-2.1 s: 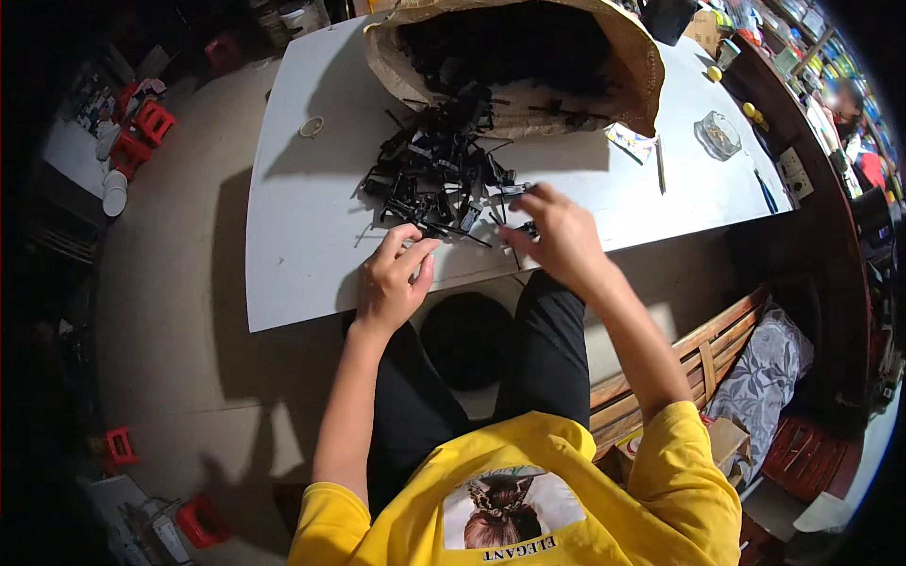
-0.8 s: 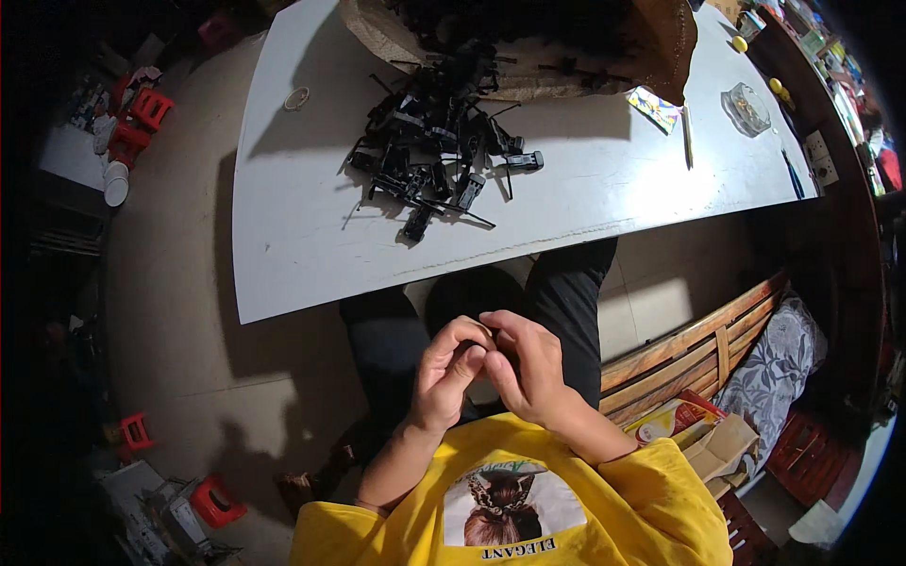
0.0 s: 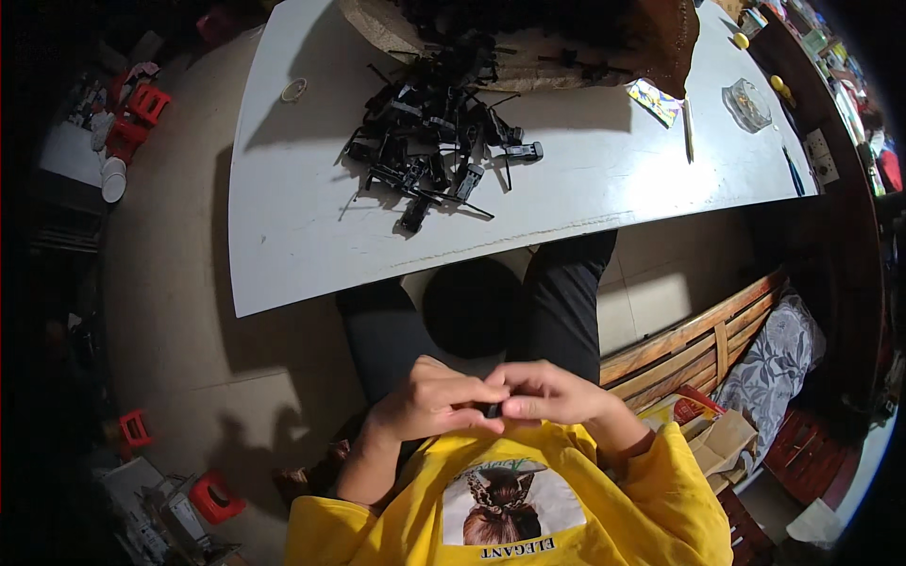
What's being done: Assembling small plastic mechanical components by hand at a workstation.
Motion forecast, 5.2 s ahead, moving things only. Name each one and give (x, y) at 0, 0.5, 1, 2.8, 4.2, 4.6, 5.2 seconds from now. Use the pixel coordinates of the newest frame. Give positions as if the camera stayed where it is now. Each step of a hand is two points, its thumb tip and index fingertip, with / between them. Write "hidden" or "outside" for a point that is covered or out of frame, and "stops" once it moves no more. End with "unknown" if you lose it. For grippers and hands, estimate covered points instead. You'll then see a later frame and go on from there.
black plastic part: (491, 410) (464, 355) hidden hidden hidden hidden hidden
black plastic part: (524, 151) (524, 151) (540, 166) (482, 402) (433, 358) hidden hidden
black plastic part: (467, 180) (467, 180) (467, 180) (467, 180) (505, 176) (455, 342) (479, 418)
left hand: (500, 425)/(498, 393) (465, 363)/(460, 351) (460, 333)/(460, 339) (489, 415)/(484, 384) (434, 319)/(446, 325) (460, 354)/(458, 329) (482, 428)/(487, 406)
right hand: (502, 408)/(490, 405) (491, 264)/(493, 247) (545, 174)/(529, 152) (494, 397)/(483, 397) (527, 211)/(525, 219) (526, 322)/(477, 325) (487, 422)/(481, 429)

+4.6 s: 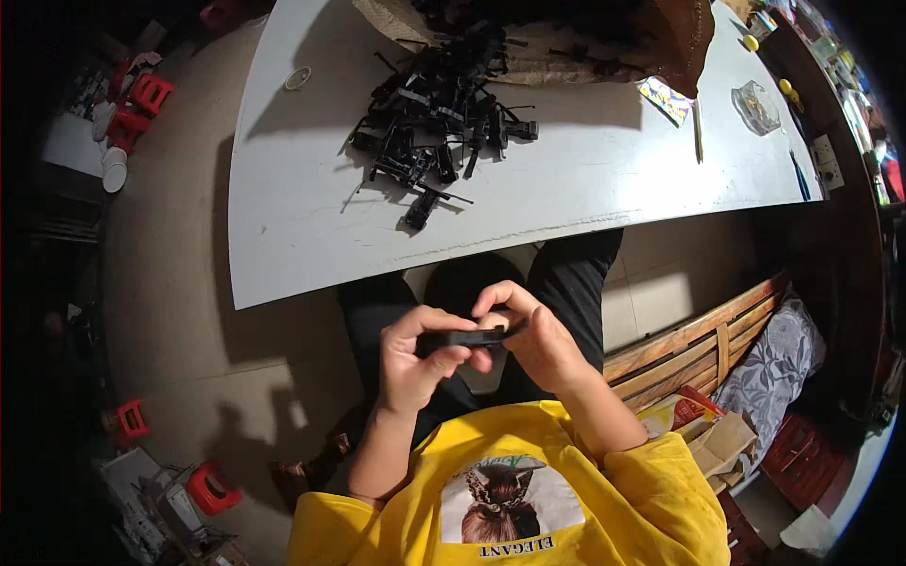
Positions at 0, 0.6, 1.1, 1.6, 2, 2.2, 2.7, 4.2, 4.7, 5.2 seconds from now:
black plastic part: (462, 340) (483, 417) (465, 340) (488, 355) (478, 356) (483, 361) hidden hidden hidden hidden
black plastic part: (419, 212) (419, 212) (419, 212) (419, 212) (419, 212) (419, 212) (556, 122) (476, 350) (484, 407) (470, 362)
left hand: (466, 351)/(463, 325) (485, 427)/(491, 404) (477, 346)/(473, 321) (503, 363)/(500, 344) (481, 351)/(483, 354) (477, 357)/(486, 353) (485, 341)/(492, 314) (474, 356)/(470, 333) (489, 417)/(485, 389) (460, 363)/(460, 350)
right hand: (535, 320)/(484, 322) (490, 421)/(484, 428) (499, 352)/(498, 308) (506, 335)/(482, 320) (474, 259)/(456, 231) (459, 221)/(426, 200) (559, 133)/(546, 114) (486, 357)/(486, 337) (496, 404)/(486, 407) (500, 226)/(507, 199)

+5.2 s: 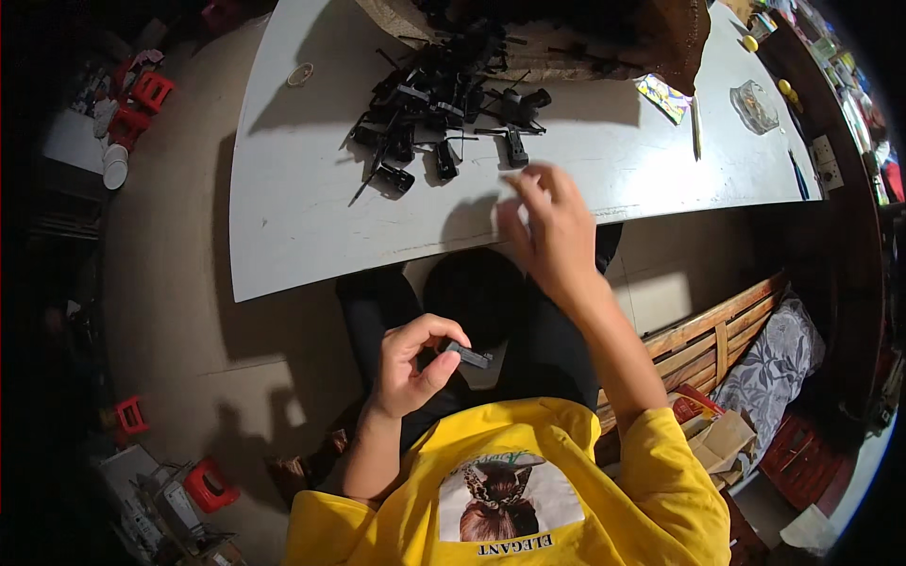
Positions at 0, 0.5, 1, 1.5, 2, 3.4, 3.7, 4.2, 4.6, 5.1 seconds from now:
black plastic part: (514, 147) (510, 228) (489, 327) (491, 341) (493, 354) (438, 354) (441, 343) (460, 293) hidden hidden
left hand: (457, 355)/(458, 343) (471, 331)/(459, 326) (474, 339)/(471, 308) (466, 335)/(467, 335) (485, 367)/(481, 340) (409, 330)/(414, 337) (413, 303)/(416, 332) (431, 245)/(439, 276) (481, 210)/(468, 214) (482, 186)/(467, 160)
right hand: (497, 220)/(504, 193) (516, 243)/(509, 221) (486, 334)/(460, 334) (462, 338)/(476, 339) (494, 334)/(488, 342) (513, 129)/(525, 104) (507, 122)/(512, 109) (513, 127)/(529, 95) (490, 137)/(510, 121) (481, 143)/(503, 134)

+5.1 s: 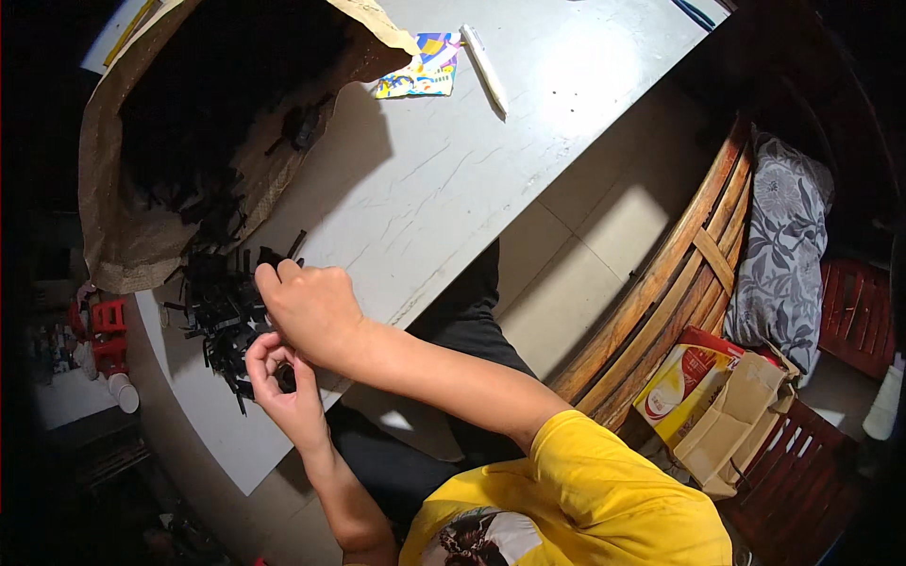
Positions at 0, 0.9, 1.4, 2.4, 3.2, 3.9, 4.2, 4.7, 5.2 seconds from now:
black plastic part: hidden hidden hidden (288, 356) (305, 387) (313, 386) (320, 394) (376, 433) (403, 472)
left hand: (303, 349)/(277, 337) (263, 345)/(250, 331) (251, 357)/(255, 343) (272, 362)/(278, 352) (288, 389)/(298, 384) (296, 389)/(305, 383) (300, 398)/(310, 390) (370, 446)/(356, 422) (438, 471)/(398, 459)
right hand: (278, 307)/(283, 289) (248, 332)/(270, 320) (256, 354)/(283, 342) (414, 137)/(442, 123) (371, 254)/(374, 212) (494, 222)/(503, 213) (517, 273)/(514, 262) (401, 446)/(384, 420) (392, 450)/(391, 440)

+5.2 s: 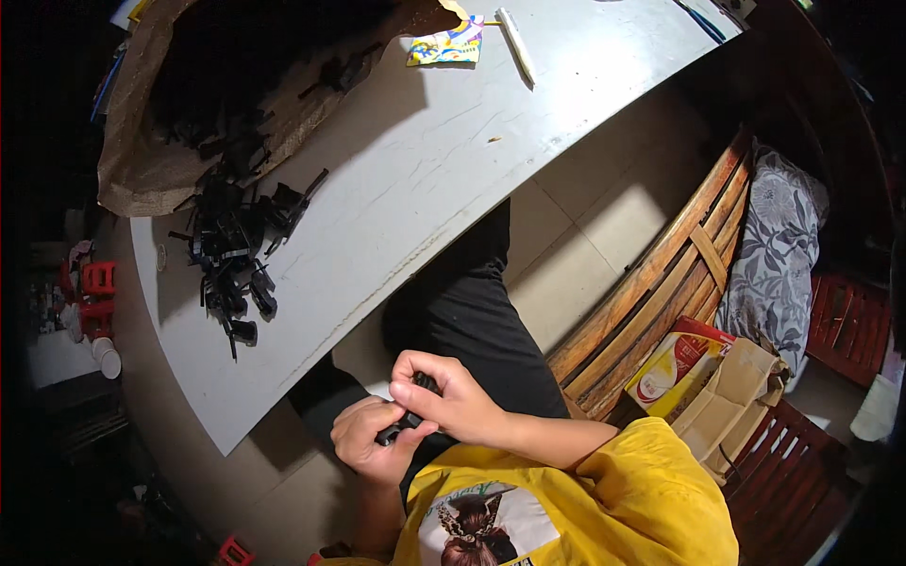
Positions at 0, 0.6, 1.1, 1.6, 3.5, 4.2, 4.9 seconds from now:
black plastic part: (402, 422) (337, 419) (331, 430) (328, 414) hidden hidden hidden
black plastic part: (289, 200) (289, 200) (301, 201) (310, 380) (376, 468) (356, 421) hidden
left hand: (438, 424)/(397, 409) (354, 433)/(350, 401) (302, 391)/(323, 411) (298, 387)/(305, 354) (389, 489)/(386, 457) (373, 418)/(366, 409) (329, 402)/(322, 369)
right hand: (394, 393)/(392, 388) (350, 388)/(348, 364) (323, 219)/(327, 215) (334, 366)/(344, 398) (387, 479)/(385, 481) (298, 291)/(283, 262) (344, 409)/(321, 393)

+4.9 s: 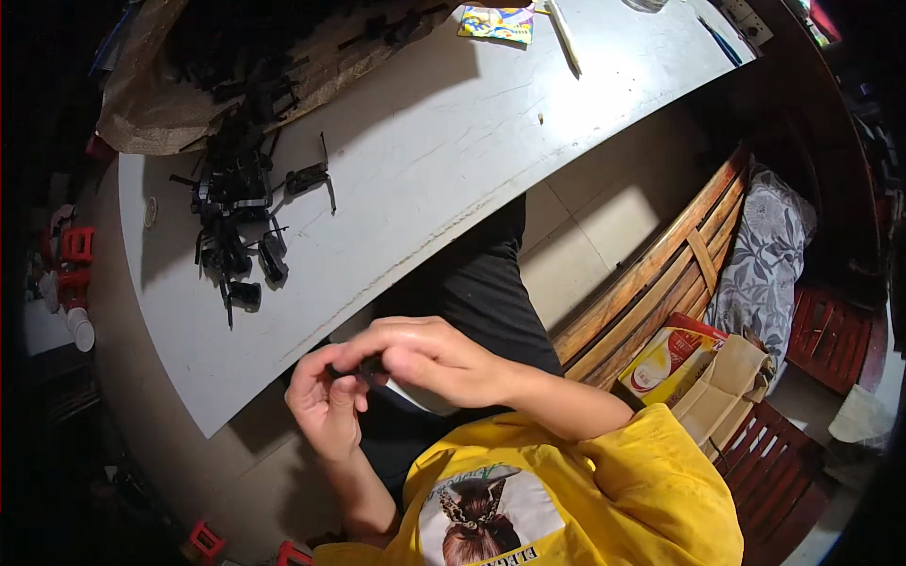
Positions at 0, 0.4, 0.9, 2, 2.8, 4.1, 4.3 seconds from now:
black plastic part: (307, 178) (307, 178) (307, 178) (307, 178) (353, 210) (390, 428) (388, 437)
black plastic part: (360, 371) (357, 374) (372, 383) (426, 469) hidden hidden hidden
left hand: (348, 374)/(338, 337) (369, 375)/(369, 362) (371, 382)/(378, 373) (430, 485)/(427, 456) (340, 404)/(345, 395) (396, 431)/(374, 418) (411, 441)/(384, 425)
right hand: (377, 379)/(345, 362) (372, 366)/(353, 323) (386, 396)/(391, 378) (431, 481)/(432, 473) (376, 224)/(369, 205) (396, 406)/(392, 413) (396, 403)/(391, 421)

